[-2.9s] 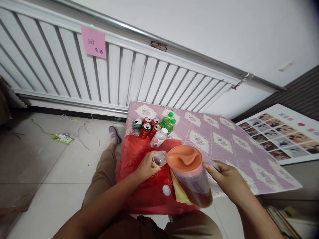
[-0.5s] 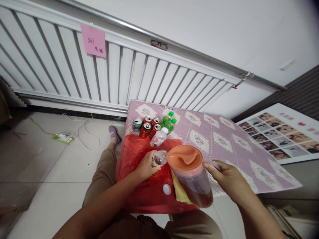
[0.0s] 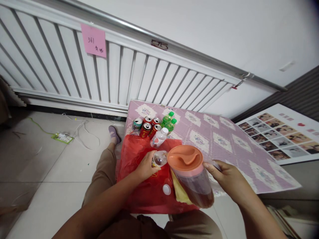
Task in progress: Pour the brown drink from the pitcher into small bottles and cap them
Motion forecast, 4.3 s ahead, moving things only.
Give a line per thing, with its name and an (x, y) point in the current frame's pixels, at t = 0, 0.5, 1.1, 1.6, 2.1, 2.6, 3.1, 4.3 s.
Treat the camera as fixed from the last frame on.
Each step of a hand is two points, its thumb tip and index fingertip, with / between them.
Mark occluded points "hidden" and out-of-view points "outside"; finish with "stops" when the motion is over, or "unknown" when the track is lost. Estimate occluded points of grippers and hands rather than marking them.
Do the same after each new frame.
clear pitcher with orange lid: (191, 175) (191, 175) (191, 175) (191, 176) (191, 175) (190, 175) (202, 153) (184, 144)

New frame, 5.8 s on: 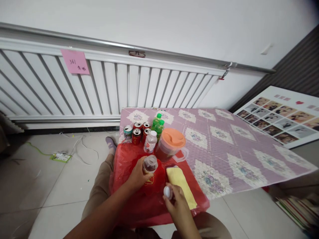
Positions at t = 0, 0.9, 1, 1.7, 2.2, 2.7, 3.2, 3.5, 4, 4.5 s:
white bottle cap: (167, 192) (152, 158) (153, 158) (153, 159) (152, 159) stops
right hand: (166, 195)/(165, 184) (150, 160)/(155, 157) (150, 161)/(153, 154) (150, 162)/(152, 156) (149, 162)/(153, 150) (150, 163)/(155, 152) (152, 161)/(155, 150) (152, 161)/(152, 154) (150, 163)/(151, 155) (172, 179)/(174, 170)

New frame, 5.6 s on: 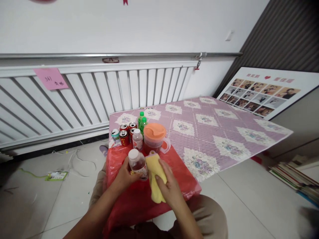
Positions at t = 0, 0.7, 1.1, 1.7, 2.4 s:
small clear bottle with yellow label: (138, 166) (134, 160) (139, 164) (136, 161) (137, 164)
white bottle cap: (134, 155) (129, 148) (141, 155) (137, 153) (138, 158)
yellow cloth: (156, 177) (156, 205) (151, 171) (146, 175) (147, 175)
left hand: (141, 171)/(136, 156) (136, 165)/(130, 149) (146, 172)/(139, 154) (143, 165)/(133, 154) (142, 172)/(137, 152)
right hand: (157, 175)/(158, 160) (157, 198)/(150, 184) (153, 167)/(152, 151) (148, 170)/(149, 158) (149, 171)/(149, 158)

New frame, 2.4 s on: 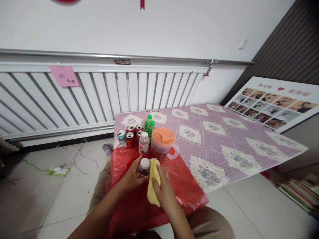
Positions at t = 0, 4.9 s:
yellow cloth: (154, 182) (140, 165)
left hand: (149, 178)/(144, 156) (143, 175)/(140, 159)
right hand: (155, 178)/(156, 164) (148, 170)/(142, 157)

